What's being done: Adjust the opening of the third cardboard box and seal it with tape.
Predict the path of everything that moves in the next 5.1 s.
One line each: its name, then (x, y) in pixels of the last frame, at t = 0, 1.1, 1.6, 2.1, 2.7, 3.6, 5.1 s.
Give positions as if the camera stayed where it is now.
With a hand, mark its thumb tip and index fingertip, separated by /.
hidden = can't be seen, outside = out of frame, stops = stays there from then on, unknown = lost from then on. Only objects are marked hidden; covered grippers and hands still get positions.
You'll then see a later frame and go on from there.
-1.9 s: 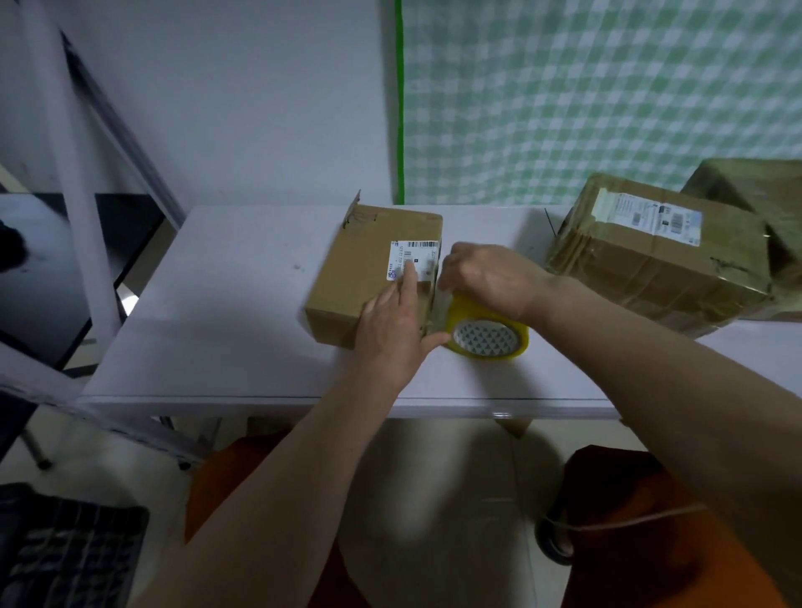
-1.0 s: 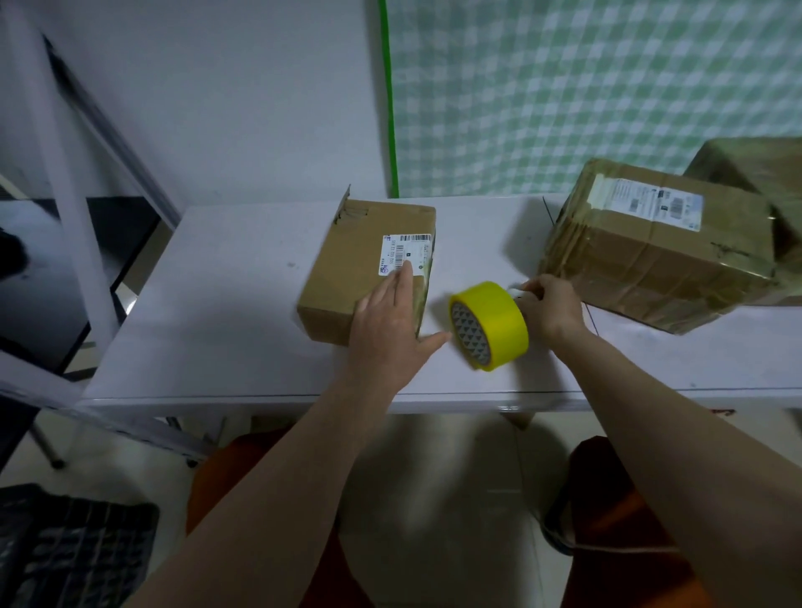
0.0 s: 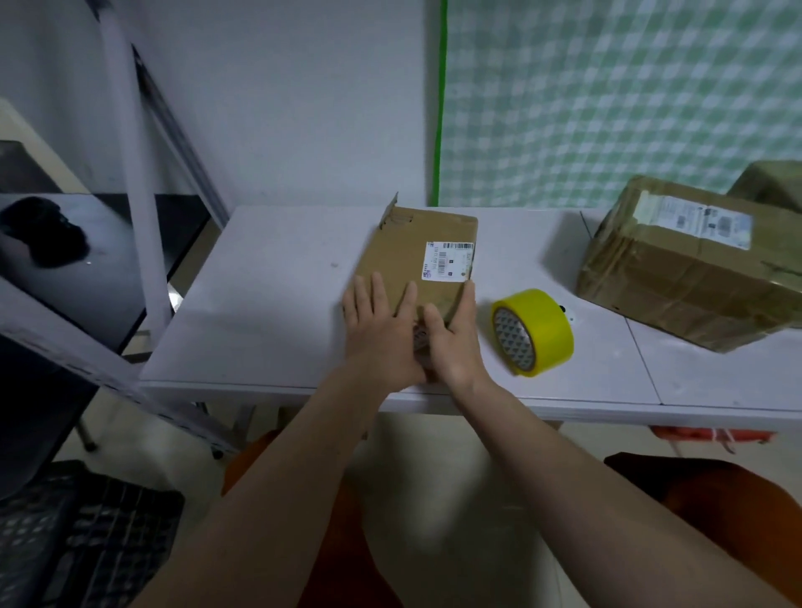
small flat cardboard box with white label: (414, 282) (311, 331) (350, 315) (380, 328) stops
left hand: (427, 358)/(408, 277) (394, 365)/(377, 306) (351, 371)/(375, 336) (392, 348)/(382, 334) (386, 369)/(378, 375) (387, 347)/(380, 347) (404, 351)/(408, 355)
right hand: (426, 305)/(460, 274) (413, 356)/(440, 324) (409, 334)/(413, 344) (440, 359)/(438, 369) (421, 347)/(438, 334) (398, 341)/(404, 345) (431, 382)/(429, 373)

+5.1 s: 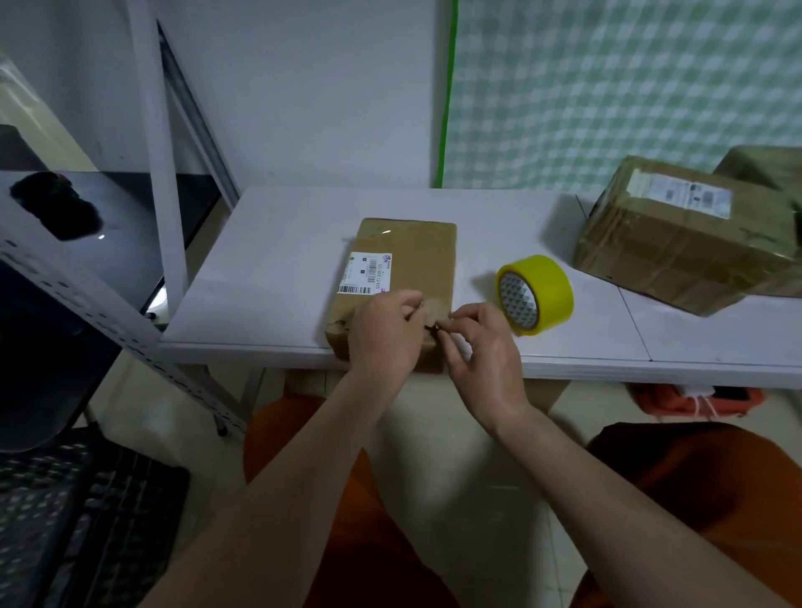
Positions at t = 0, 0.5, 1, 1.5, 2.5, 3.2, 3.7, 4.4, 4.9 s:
left hand: (421, 305)/(424, 310) (416, 308)/(419, 316) (410, 320)/(412, 308) (411, 347)/(409, 310) (435, 328)/(435, 287) (434, 339)/(413, 282) (419, 332)/(411, 293) (410, 333)/(401, 297) (415, 328)/(409, 302)
right hand: (445, 333)/(443, 325) (435, 339)/(436, 324) (437, 335)/(439, 333) (437, 355)/(441, 322) (446, 334)/(449, 304) (449, 320)/(456, 287) (440, 313)/(447, 308) (445, 306)/(447, 304) (454, 303)/(460, 311)

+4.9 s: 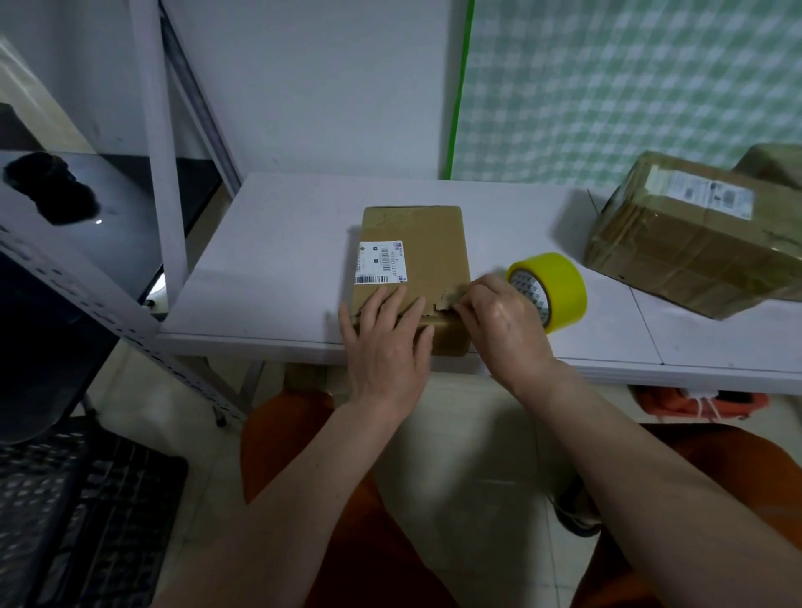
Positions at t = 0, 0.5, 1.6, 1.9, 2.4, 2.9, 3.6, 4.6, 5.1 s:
yellow tape roll: (546, 292) (546, 292) (575, 280) (605, 289) (584, 298) (569, 303) (566, 308) (571, 314) (569, 315)
left hand: (424, 327)/(418, 300) (428, 328)/(425, 304) (545, 326)/(541, 348) (505, 232)/(531, 272) (511, 227)/(557, 249) (541, 241)/(529, 255) (515, 258)/(522, 271) (492, 277)/(501, 270) (473, 281)/(479, 271)
right hand: (465, 303)/(471, 310) (457, 301)/(467, 304) (567, 295)/(597, 268) (596, 315)/(642, 279) (566, 330)/(611, 287) (562, 333)/(587, 286) (559, 340)/(582, 289) (560, 342)/(564, 282) (559, 340)/(554, 281)

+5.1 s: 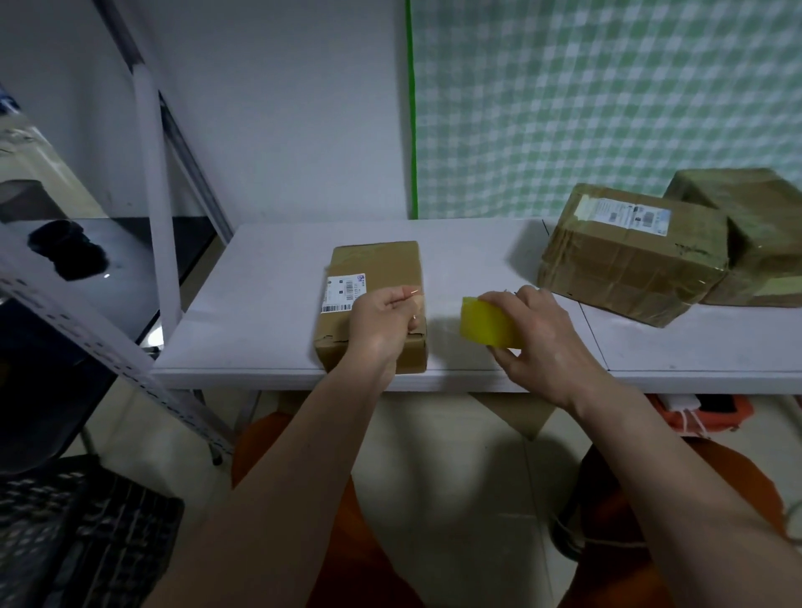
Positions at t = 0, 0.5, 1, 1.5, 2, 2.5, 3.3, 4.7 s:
yellow tape roll: (495, 323) (484, 314) (457, 307) (453, 300) (437, 297) (436, 296) (471, 315) (452, 311)
left hand: (415, 301)/(419, 292) (385, 299)/(390, 292) (365, 307)/(365, 300) (359, 309)/(368, 302) (369, 318)/(343, 311) (408, 347)/(395, 302) (407, 360)/(389, 300) (387, 335)/(327, 299)
right hand: (490, 347)/(481, 296) (500, 301)/(525, 266) (494, 319)/(483, 275) (488, 299)/(477, 267) (476, 292)/(458, 256) (474, 290)/(458, 255) (500, 322)/(489, 303) (441, 335)/(447, 333)

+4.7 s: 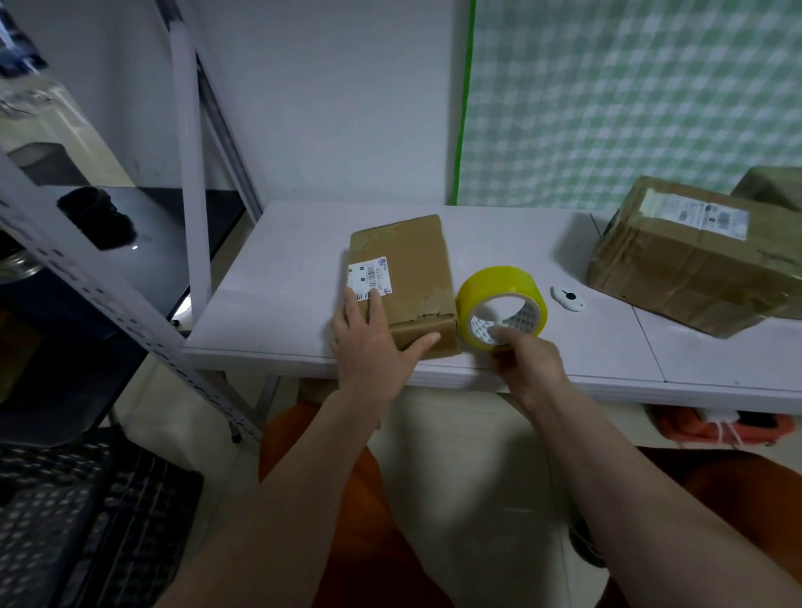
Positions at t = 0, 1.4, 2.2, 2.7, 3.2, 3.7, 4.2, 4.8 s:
small flat cardboard box with white label: (402, 287) (448, 272) (450, 271) (448, 268) (426, 268) (414, 270) (377, 254) (465, 266)
yellow tape roll: (501, 308) (517, 231) (551, 250) (541, 249) (504, 266) (481, 242) (472, 245) (478, 268)
left hand: (433, 330)/(369, 287) (478, 290)/(441, 238) (486, 277)/(440, 225) (517, 286)/(444, 216) (478, 291)/(419, 222) (456, 296)/(424, 256) (438, 280)/(413, 225) (473, 317)/(432, 266)
right hand: (488, 333)/(494, 331) (543, 247)/(529, 250) (546, 269)/(542, 274) (538, 266)/(538, 265) (487, 284)/(479, 287) (485, 254)/(482, 251) (447, 267)/(437, 282) (501, 265)/(513, 288)

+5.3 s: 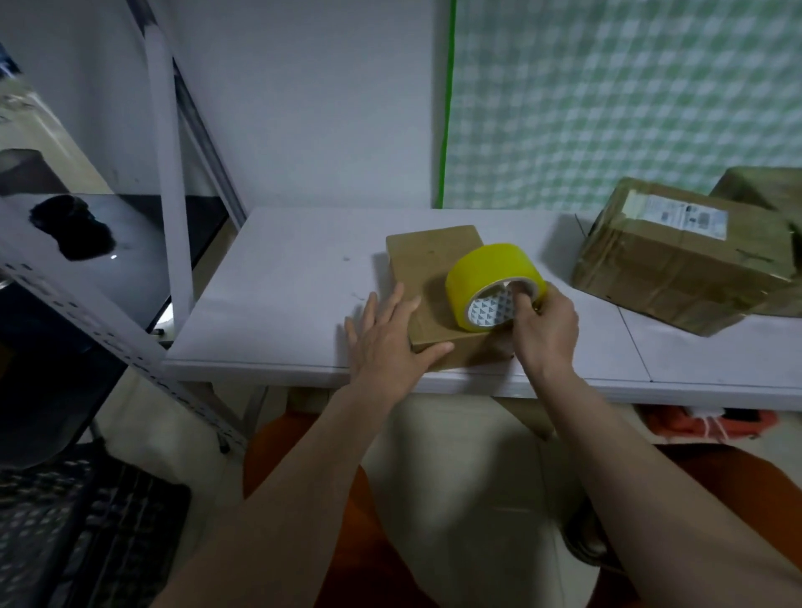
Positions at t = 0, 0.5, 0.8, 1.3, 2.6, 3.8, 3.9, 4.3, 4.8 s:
small flat cardboard box with white label: (447, 297) (450, 294) (452, 293) (453, 289) (430, 274) (426, 288) (426, 289) (428, 288) (417, 287)
yellow tape roll: (495, 287) (536, 287) (538, 284) (551, 285) (511, 235) (485, 250) (495, 249) (523, 267) (508, 287)
left hand: (449, 341)/(416, 293) (475, 339)/(414, 265) (483, 336)/(431, 258) (491, 343)/(440, 264) (468, 311)/(409, 251) (479, 309)/(420, 237) (480, 308)/(418, 240) (480, 310)/(413, 242) (468, 318)/(432, 255)
right hand: (521, 285)/(517, 299) (550, 294)/(550, 293) (526, 295)/(532, 297) (558, 296)/(551, 286) (500, 256)/(492, 260) (491, 260)/(483, 264) (507, 262)/(499, 259) (513, 280)/(511, 281) (486, 307)/(480, 309)

